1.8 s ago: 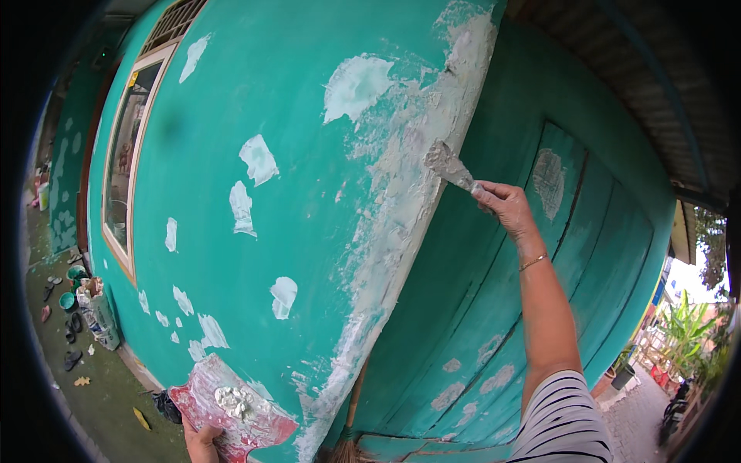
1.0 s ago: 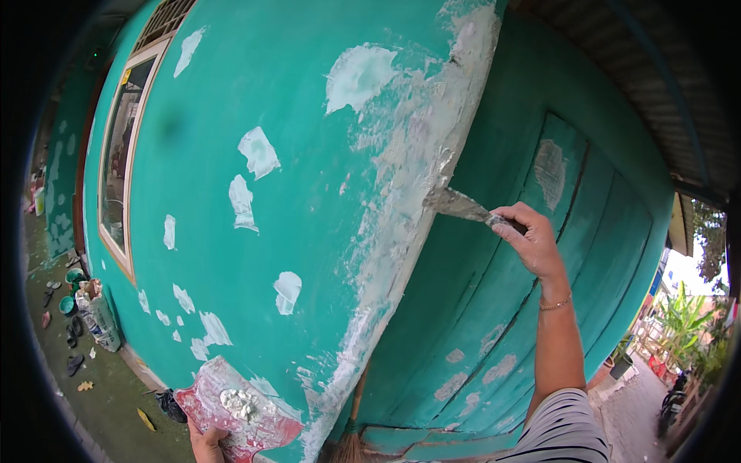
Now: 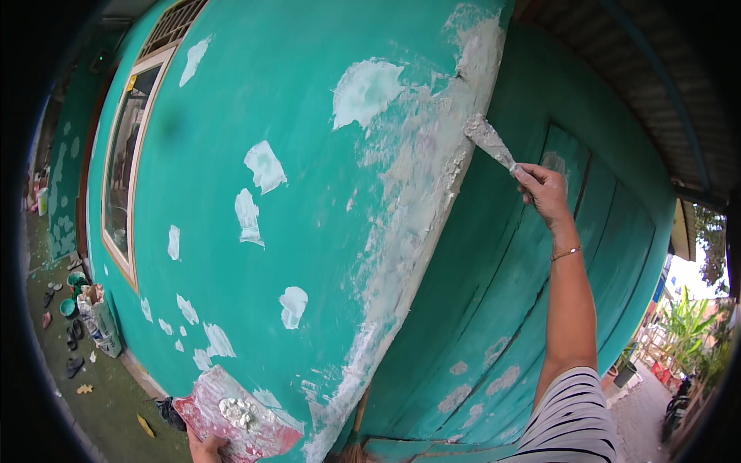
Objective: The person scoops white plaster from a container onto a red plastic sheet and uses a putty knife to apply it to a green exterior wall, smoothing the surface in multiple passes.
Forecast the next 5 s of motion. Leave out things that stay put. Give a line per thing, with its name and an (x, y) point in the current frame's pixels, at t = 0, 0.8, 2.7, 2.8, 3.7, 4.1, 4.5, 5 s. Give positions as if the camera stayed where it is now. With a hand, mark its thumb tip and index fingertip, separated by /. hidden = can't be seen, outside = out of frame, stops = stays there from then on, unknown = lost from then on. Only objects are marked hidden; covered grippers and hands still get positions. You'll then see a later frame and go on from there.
metal putty knife: (498, 150) (502, 150) (501, 130) (503, 126) (479, 149) (507, 112) (486, 163) (482, 127)
red plastic sheet with plaster: (236, 418) (231, 411) (236, 404) (236, 403) (242, 396) (252, 394) (248, 398) (248, 403)
left hand: (224, 443)/(204, 402) (217, 434)/(194, 401) (222, 425)/(201, 394) (222, 424)/(201, 393) (230, 419)/(206, 388) (238, 415)/(217, 388) (235, 419)/(213, 391) (233, 427)/(207, 395)
right hand: (517, 170)/(512, 168) (517, 181)/(517, 164) (515, 148)/(511, 162) (516, 142)/(513, 157) (498, 163)/(510, 164) (521, 128)/(529, 139) (500, 179)/(509, 190) (496, 141)/(515, 153)

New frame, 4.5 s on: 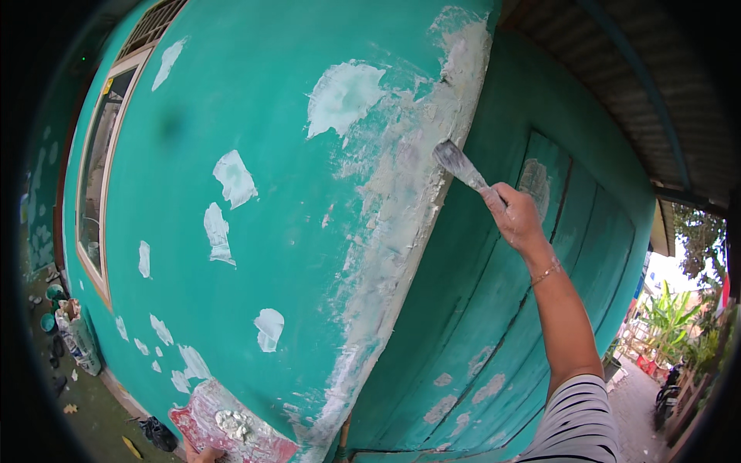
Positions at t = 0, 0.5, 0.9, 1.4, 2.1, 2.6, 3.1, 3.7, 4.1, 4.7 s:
metal putty knife: (469, 174) (466, 135) (459, 165) (484, 103) (479, 146) (430, 265) (462, 194) (432, 203) (431, 196) (487, 203)
red plastic sheet with plaster: (232, 426) (232, 432) (230, 440) (243, 444) (244, 444) (247, 448) (253, 454) (250, 455) (260, 458) (250, 460)
left hand: (220, 449)/(195, 419) (220, 457)/(189, 424) outside/(194, 432) outside/(208, 436) outside/(204, 437) outside/(207, 440) outside/(218, 442) outside/(208, 448) outside/(220, 448) outside/(215, 448)
right hand: (485, 190)/(493, 200) (480, 150)/(500, 162) (481, 177)/(501, 183) (501, 125)/(520, 132) (499, 171)/(508, 177) (450, 272)/(465, 267) (482, 212)/(492, 219) (443, 217)/(452, 225) (440, 213)/(453, 228) (492, 234)/(494, 228)

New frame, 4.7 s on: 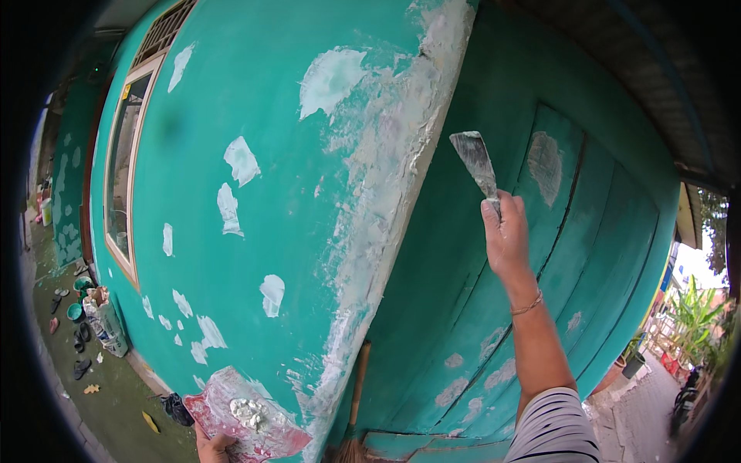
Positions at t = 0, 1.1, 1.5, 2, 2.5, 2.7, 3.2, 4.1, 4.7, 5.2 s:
metal putty knife: (482, 171) (441, 171) (434, 193) (445, 200) (457, 126) (465, 104) (443, 178) (450, 190) (420, 232) (442, 148)
red plastic sheet with plaster: (244, 417) (211, 383) (216, 382) (209, 383) (217, 381) (218, 380) (215, 384) (215, 387) (221, 392) (228, 386)
left hand: (232, 440)/(215, 403) (193, 395)/(184, 367) (196, 397)/(188, 364) (191, 398)/(184, 367) (200, 398)/(189, 367) (201, 398)/(189, 366) (198, 399)/(187, 367) (199, 409)/(185, 374) (204, 411)/(190, 379) (211, 407)/(198, 375)
right hand: (487, 203)/(491, 197) (470, 190)/(469, 182) (462, 207)/(461, 200) (467, 220)/(466, 209) (487, 144)/(485, 136) (487, 138)/(488, 126) (471, 206)/(471, 196) (478, 218)/(480, 209) (450, 250)/(452, 242) (474, 161)/(475, 157)

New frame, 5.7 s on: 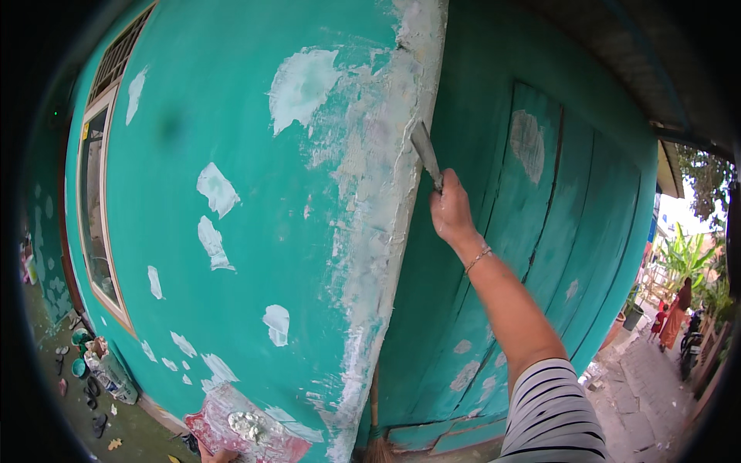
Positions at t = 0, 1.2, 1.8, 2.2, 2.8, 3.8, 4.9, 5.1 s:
metal putty knife: (428, 157) (406, 192) (460, 169) (415, 219) (458, 101) (444, 119) (455, 174) (376, 346)
red plastic sheet with plaster: (245, 428) (246, 435) (251, 441) (246, 444) (249, 438) (239, 427) (246, 434) (253, 430)
left hand: (234, 450)/(212, 424) (225, 451)/(214, 432) (236, 461)/(212, 436) outside/(208, 436) outside/(217, 428) (228, 447)/(208, 417) (235, 454)/(215, 417) (243, 452)/(222, 416)
right hand: (434, 194)/(437, 182) (423, 211)/(415, 219) (467, 217)/(470, 187) (456, 236)/(438, 211) (498, 136)/(475, 106) (475, 152)/(458, 123) (466, 223)/(463, 192) (411, 371)/(400, 345)

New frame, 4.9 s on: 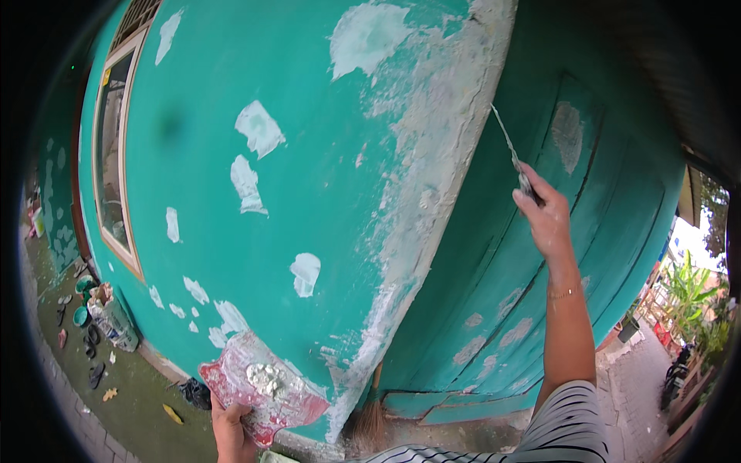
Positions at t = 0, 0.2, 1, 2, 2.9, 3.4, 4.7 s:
metal putty knife: (513, 152) (414, 308) (306, 400) outside outside outside outside
red plastic sheet with plaster: (262, 388) (269, 384) (253, 394) outside outside outside outside
left hand: (249, 409)/(231, 368) (257, 407)/(238, 367) (243, 414)/(223, 371) outside outside outside outside/(296, 462)
right hand: (516, 201)/(517, 171) (445, 337)/(437, 309) (361, 436)/(347, 406) outside outside outside outside

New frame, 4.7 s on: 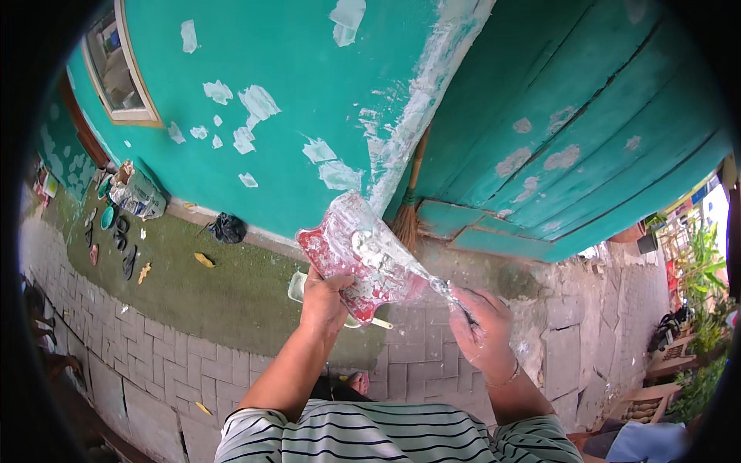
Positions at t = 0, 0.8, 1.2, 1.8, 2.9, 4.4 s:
metal putty knife: (424, 275) (385, 306) (393, 307) (361, 324) (430, 270) (369, 298)
red plastic sheet with plaster: (359, 256) (342, 283) (306, 290) (303, 311) (366, 256) (309, 257)
left hand: (348, 278)/(336, 244) (332, 303)/(324, 277) (294, 307)/(290, 286) (292, 323)/(290, 307) (352, 278)/(343, 242) (285, 276)/(284, 221)
right hand: (453, 314)/(453, 289) (410, 335)/(407, 315) (413, 324)/(411, 318) (366, 329)/(367, 329) (466, 305)/(465, 284) (420, 348)/(420, 325)

